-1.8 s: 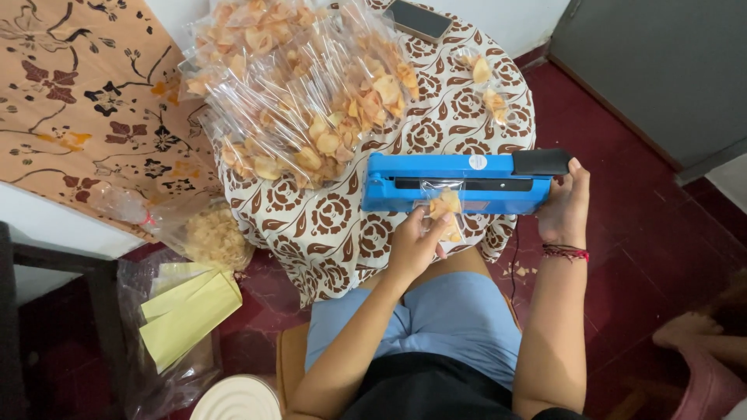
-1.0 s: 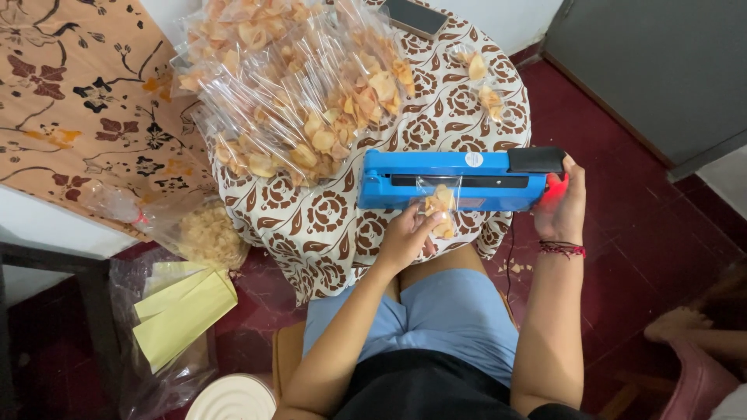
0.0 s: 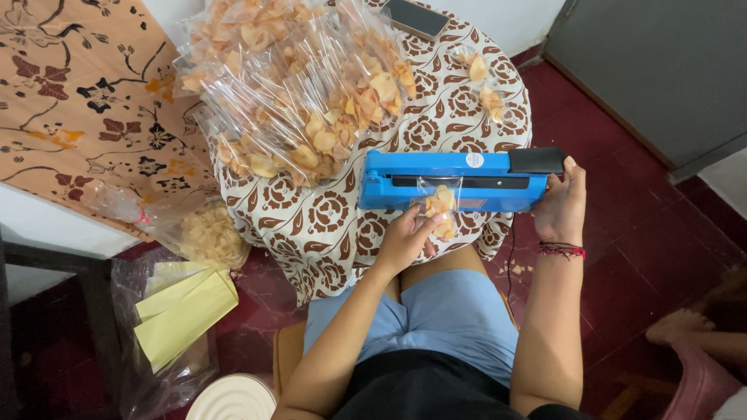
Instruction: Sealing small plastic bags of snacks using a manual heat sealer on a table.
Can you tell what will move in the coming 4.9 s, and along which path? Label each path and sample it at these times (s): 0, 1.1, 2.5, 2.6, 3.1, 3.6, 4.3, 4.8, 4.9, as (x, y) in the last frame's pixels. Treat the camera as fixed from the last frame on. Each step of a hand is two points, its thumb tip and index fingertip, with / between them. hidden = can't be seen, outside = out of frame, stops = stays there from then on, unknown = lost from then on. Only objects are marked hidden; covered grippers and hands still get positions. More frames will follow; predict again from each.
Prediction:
small clear bag of chips: (441, 208) (441, 209) (456, 227) (457, 234) (469, 242) (469, 239) stops
left hand: (441, 218)/(436, 218) (441, 214)/(447, 213) (454, 243)/(454, 240) (456, 249)/(453, 247) (465, 270)/(455, 262) (467, 271)/(457, 267) (467, 268)/(457, 258) (465, 266)/(450, 254) (466, 267)/(451, 255)
right hand: (569, 157)/(556, 152) (582, 135)/(565, 119) (536, 172)/(523, 182) (523, 177)/(511, 177) (489, 199)/(467, 195) (484, 205)/(482, 196) (467, 217)/(476, 196) (456, 220)/(465, 189) (455, 220)/(464, 188)

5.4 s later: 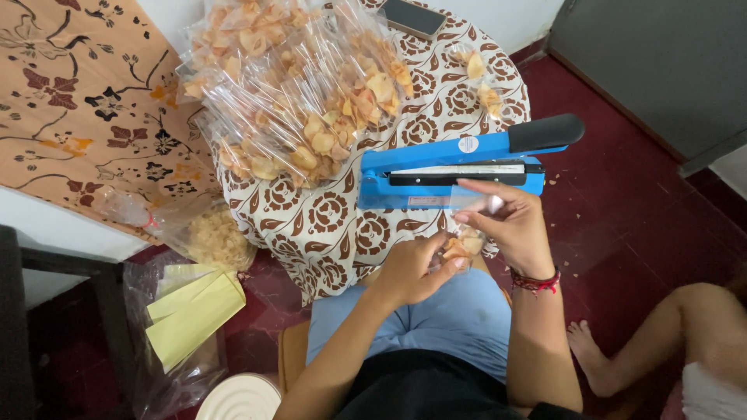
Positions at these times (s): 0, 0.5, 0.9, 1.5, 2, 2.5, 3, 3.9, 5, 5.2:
small clear bag of chips: (466, 233) (462, 229) (458, 229) (451, 227) (445, 222) (440, 221) (444, 221) (447, 233) (443, 232) (440, 232)
left hand: (462, 265)/(449, 249) (458, 260)/(446, 247) (456, 258)/(441, 254) (447, 255)/(433, 251) (439, 254)/(433, 241) (438, 255)/(428, 242) (439, 255)/(433, 237) (445, 262)/(436, 249) (443, 256)/(435, 244) (442, 254)/(436, 241)
right hand: (453, 219)/(462, 181) (463, 213)/(473, 173) (464, 213)/(474, 170) (461, 205)/(471, 170) (455, 204)/(467, 170) (455, 202)/(466, 170) (483, 184)/(493, 171) (446, 220)/(445, 208) (467, 204)/(460, 179) (445, 243)/(442, 211)

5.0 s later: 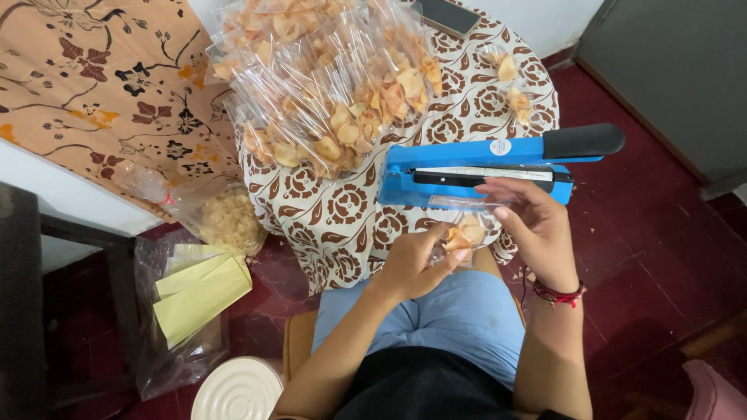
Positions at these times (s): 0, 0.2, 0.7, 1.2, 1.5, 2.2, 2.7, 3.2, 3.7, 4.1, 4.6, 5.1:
small clear bag of chips: (465, 232) (462, 231) (463, 223) (459, 204) (458, 205) stops
left hand: (463, 256)/(454, 243) (461, 254)/(456, 241) (452, 219)/(445, 208) (452, 196)/(451, 190) (447, 195)/(451, 199) (447, 199)/(451, 195) (451, 200)/(452, 194) stops
right hand: (494, 206)/(488, 179) (468, 243)/(467, 211) (471, 208)/(467, 216) (542, 182)/(530, 204) (616, 138)/(612, 125) (596, 158)/(576, 149) (590, 161)/(570, 154) (586, 163)/(588, 159) (585, 163)/(591, 157) (582, 163)/(592, 155) stops

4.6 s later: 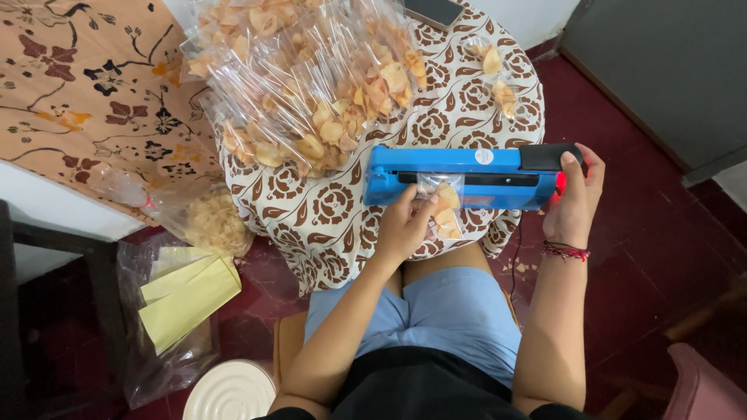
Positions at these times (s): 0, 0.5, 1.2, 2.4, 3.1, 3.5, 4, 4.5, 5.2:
small clear bag of chips: (444, 207) (443, 206) (450, 213) (596, 2) (482, 66) (478, 76) stops
small clear bag of chips: hidden hidden hidden (300, 148) (300, 148) (300, 145) (286, 149) (390, 193) (425, 212)
left hand: (443, 200)/(438, 196) (441, 200)/(436, 193) (439, 206)/(447, 211) (318, 157)/(297, 146) (308, 157)/(287, 159) (297, 153)/(288, 158) (271, 158)/(272, 151) (374, 176)/(376, 173) (450, 227)/(432, 210)
right hand: (566, 153)/(579, 145) (564, 152)/(576, 145) (610, 140)/(607, 121) outside (502, 39)/(502, 35) (528, 41)/(523, 40) (620, 31)/(580, 68) (502, 148)/(482, 170) (449, 196)/(443, 197)

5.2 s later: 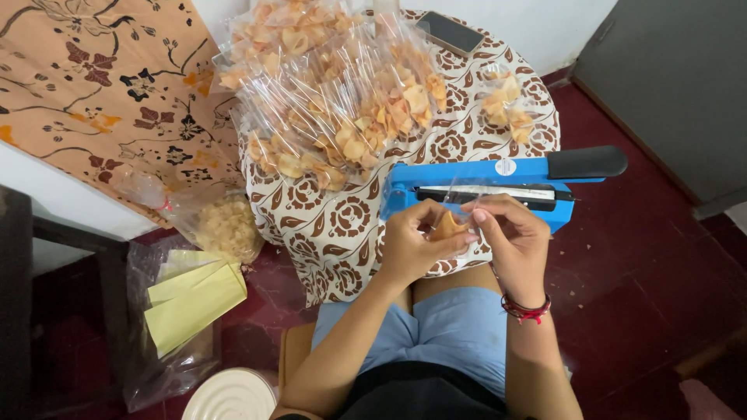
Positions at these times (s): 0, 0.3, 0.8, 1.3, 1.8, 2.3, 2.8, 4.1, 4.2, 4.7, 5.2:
small clear bag of chips: (451, 224) (457, 225) (459, 237) (464, 246) (457, 257) (458, 260) (459, 246) (462, 243) stops
left hand: (472, 240)/(454, 223) (473, 239)/(463, 213) (470, 226)/(465, 211) (455, 216)/(466, 207) (447, 218)/(459, 205) (441, 218)/(461, 220) (456, 221)/(444, 190) (464, 220)/(464, 215) stops
right hand: (474, 210)/(468, 211) (485, 210)/(479, 212) (486, 214)/(479, 213) (490, 213)/(483, 212) (488, 217)/(486, 211) (495, 226)/(491, 224) (488, 224)/(491, 218) (469, 218)/(474, 217) (469, 218)/(474, 218) (476, 220)/(482, 221) (481, 219)/(486, 221)

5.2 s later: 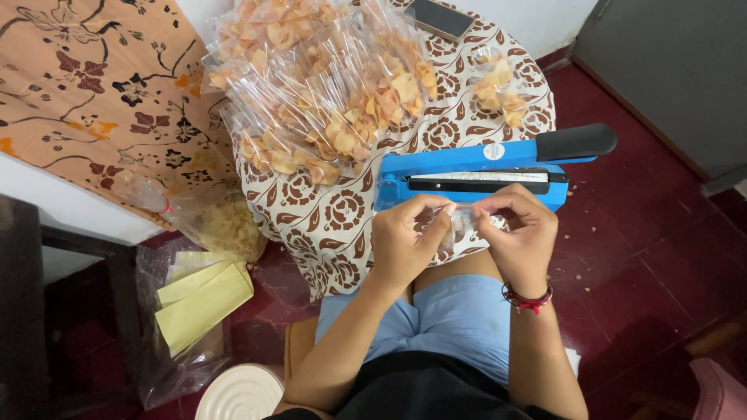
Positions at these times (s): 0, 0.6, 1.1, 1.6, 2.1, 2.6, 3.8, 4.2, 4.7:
small clear bag of chips: (453, 229) (439, 223) (450, 228) (450, 227) (452, 222) (454, 219) (458, 219) (453, 213) (446, 221)
left hand: (454, 208)/(454, 206) (435, 196)/(434, 195) (451, 207)/(452, 204) (409, 218)/(411, 199) (398, 227)/(397, 208) (348, 243)/(346, 237) (402, 221)/(391, 230) (458, 195)/(452, 183) (451, 198)/(451, 187)
right hand: (470, 206)/(474, 208) (489, 196)/(490, 196) (470, 209)/(469, 216) (473, 208)/(474, 217) (478, 200)/(478, 209) (481, 197)/(481, 206) (485, 197)/(486, 204) (471, 187)/(473, 194) (469, 201)/(467, 198)

